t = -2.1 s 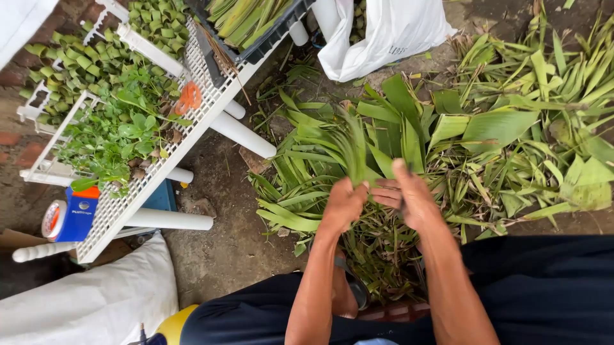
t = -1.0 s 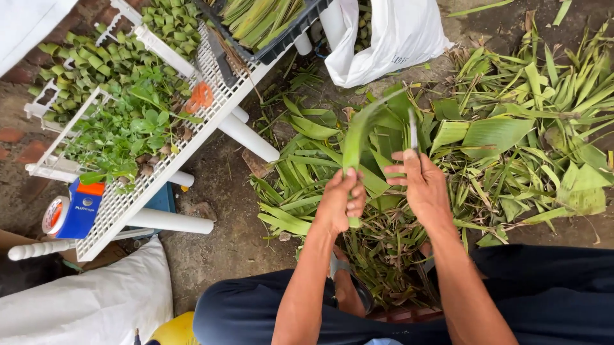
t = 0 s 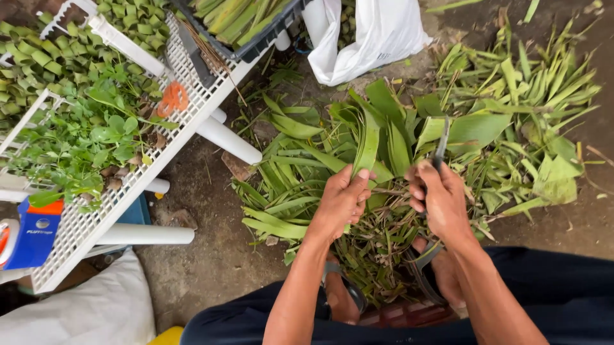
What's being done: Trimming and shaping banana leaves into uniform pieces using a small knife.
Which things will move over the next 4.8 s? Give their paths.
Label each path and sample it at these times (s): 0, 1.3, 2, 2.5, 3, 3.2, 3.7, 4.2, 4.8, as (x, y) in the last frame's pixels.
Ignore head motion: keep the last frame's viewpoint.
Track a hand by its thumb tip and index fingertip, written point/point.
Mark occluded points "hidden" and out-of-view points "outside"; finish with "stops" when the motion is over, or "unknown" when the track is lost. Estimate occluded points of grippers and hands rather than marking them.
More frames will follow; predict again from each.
small black-handled knife: (441, 150) (423, 170) (429, 114) (463, 94) (439, 92) (429, 94) (437, 85) (461, 92) (465, 87)
bunch of long banana leaf strips: (367, 149) (375, 139) (408, 77) (446, 43) (433, 36) (431, 32) (441, 32) (444, 51) (444, 52)
left hand: (363, 172)/(375, 179) (363, 159)/(375, 147) (377, 121)/(386, 129) (409, 94)/(420, 114) (395, 97)/(407, 115) (394, 102)/(398, 120) (405, 107)/(415, 101) (414, 103)/(431, 89) (411, 84)/(434, 85)
right hand: (424, 162)/(412, 174) (431, 169)/(392, 154) (436, 108)/(407, 87) (471, 85)/(428, 55) (448, 84)/(414, 64) (440, 90)/(420, 63) (447, 87)/(415, 54) (472, 83)/(435, 58) (477, 79)/(441, 51)

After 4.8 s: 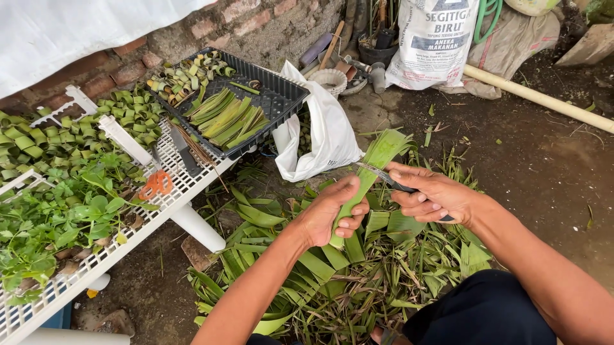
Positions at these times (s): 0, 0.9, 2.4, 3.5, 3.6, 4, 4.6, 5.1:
small black-handled knife: (391, 182) (363, 177) (356, 180) (350, 179) stops
bunch of long banana leaf strips: (375, 161) (348, 149) (344, 157) (343, 154) (343, 153) (346, 149) stops
left hand: (357, 179)/(372, 181) (326, 174)/(339, 177) (318, 178)/(326, 211) (328, 187)/(344, 182) (312, 176)/(345, 182) (327, 188)/(341, 186) (328, 190)/(342, 187) (333, 193)/(346, 185)
right hand: (397, 178)/(373, 160) (369, 172)/(346, 157) (360, 181)/(361, 181) (353, 181)/(360, 184) (353, 180)/(352, 183) (350, 180)/(362, 192) (353, 182)/(342, 157) (356, 181)/(361, 191)

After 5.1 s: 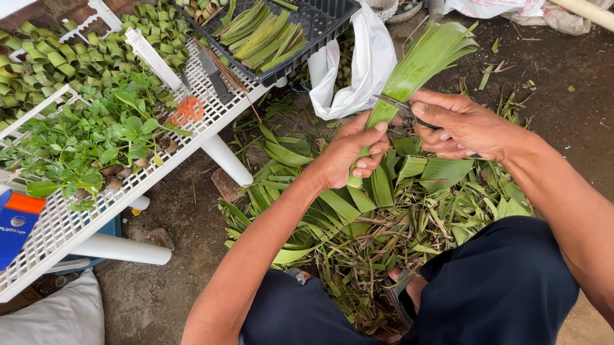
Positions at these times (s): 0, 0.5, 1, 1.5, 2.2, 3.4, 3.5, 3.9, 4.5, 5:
small black-handled knife: (410, 112) (420, 104) (447, 74) (446, 75) (438, 73) (425, 85) (422, 91) (426, 94) stops
bunch of long banana leaf strips: (411, 75) (420, 65) (440, 17) (440, 19) (449, 8) (455, 14) (480, 2) (386, 145) (459, 17) (436, 39)
left hand: (384, 126)/(399, 120) (394, 118)/(406, 120) (405, 113)/(428, 93) (405, 107)/(425, 93) (392, 92)/(423, 96) (371, 84)/(415, 108) (359, 84)/(413, 116) (374, 84)/(417, 91) (396, 110)/(411, 96) (394, 111)/(402, 88)
right hand: (416, 113)/(419, 126) (426, 105)/(423, 117) (451, 73)/(432, 76) (458, 79)/(427, 65) (450, 78)/(439, 92) (437, 97)/(415, 95) (436, 108)/(412, 89) (444, 120)/(405, 99) (443, 99)/(413, 69) (434, 98)/(410, 76)

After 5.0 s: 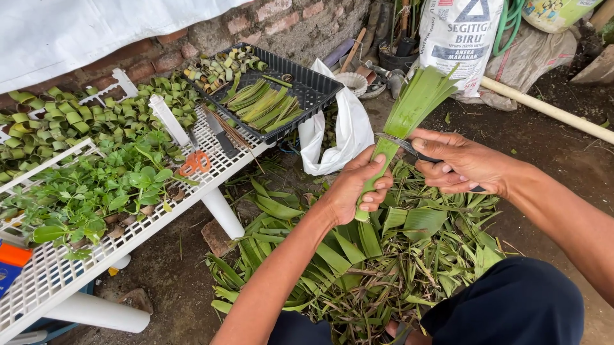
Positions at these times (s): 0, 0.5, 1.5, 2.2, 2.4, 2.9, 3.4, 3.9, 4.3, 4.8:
small black-handled knife: (411, 148) (412, 152) hidden (413, 182) (417, 187) (420, 201) (422, 212) (473, 167) (393, 196) (414, 196)
bunch of long banana leaf strips: (411, 109) (416, 111) (365, 225) (368, 238) (377, 246) (379, 258) (373, 268) (370, 253) (392, 232) (400, 225)
left hand: (385, 161)/(388, 144) (385, 163)/(383, 142) (344, 134)/(393, 156) (393, 201)/(392, 195) (403, 211)/(403, 202) (402, 234)/(408, 228) (402, 255)/(401, 253) (388, 222)/(374, 210) (388, 191)/(386, 190) (350, 174)/(369, 184)
right hand: (416, 149)/(394, 135) (417, 153)/(399, 143) (414, 170)/(386, 148) (413, 194)/(414, 197) (422, 198)/(423, 206) (428, 211)/(419, 221) (438, 228)/(421, 230) (450, 186)/(452, 193) (399, 205)/(386, 222) (387, 210)/(396, 218)

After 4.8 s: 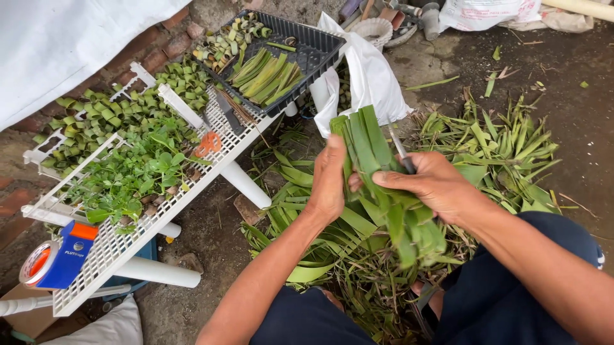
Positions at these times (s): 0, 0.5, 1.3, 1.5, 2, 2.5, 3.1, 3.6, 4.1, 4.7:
small black-handled knife: (405, 158) (484, 117) (456, 141) (453, 135) (429, 164) (432, 159) (442, 140) (458, 140) (498, 132) (443, 153)
bunch of long banana leaf strips: (391, 190) (460, 145) (439, 160) (441, 161) (419, 189) (391, 207) (413, 216) (424, 217) (406, 212) (420, 220)
short stack of cut banana leaf pieces: hidden (288, 148) (256, 72) stops
left hand: (334, 141)/(361, 148) (292, 134)/(299, 126) (275, 68)/(257, 75) (290, 53)/(279, 49) (387, 135)/(406, 128) (369, 168)/(381, 162) (402, 176)/(416, 177) (417, 179)/(427, 179) (386, 172)/(398, 166) (417, 187)/(432, 178)
right hand: (375, 175)/(387, 182) (450, 140)/(452, 139) (430, 161)/(477, 158) (428, 157)/(472, 159) (407, 187)/(429, 195) (413, 175)/(412, 182) (420, 168)/(417, 160) (427, 166)/(428, 163) (457, 160)/(453, 164) (422, 178)/(413, 171)

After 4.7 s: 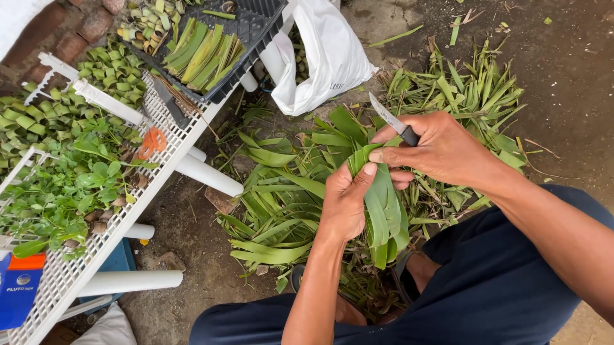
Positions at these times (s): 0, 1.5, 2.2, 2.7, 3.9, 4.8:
small black-handled knife: (399, 127) (371, 142) (369, 162) (365, 185) (372, 160) (363, 180)
bunch of long banana leaf strips: (381, 203) (381, 214) (375, 227) (370, 231) (361, 242) (295, 171)
left hand: (374, 167)/(391, 154) (333, 155)/(372, 173) (347, 181)/(373, 191) (355, 191)/(379, 194) (368, 209)/(376, 199) (338, 205)/(307, 165)
right hand: (379, 158)/(369, 150) (368, 168)/(358, 148) (370, 167)/(361, 141) (367, 185)/(355, 152) (379, 186)/(365, 161) (352, 183)/(352, 187)

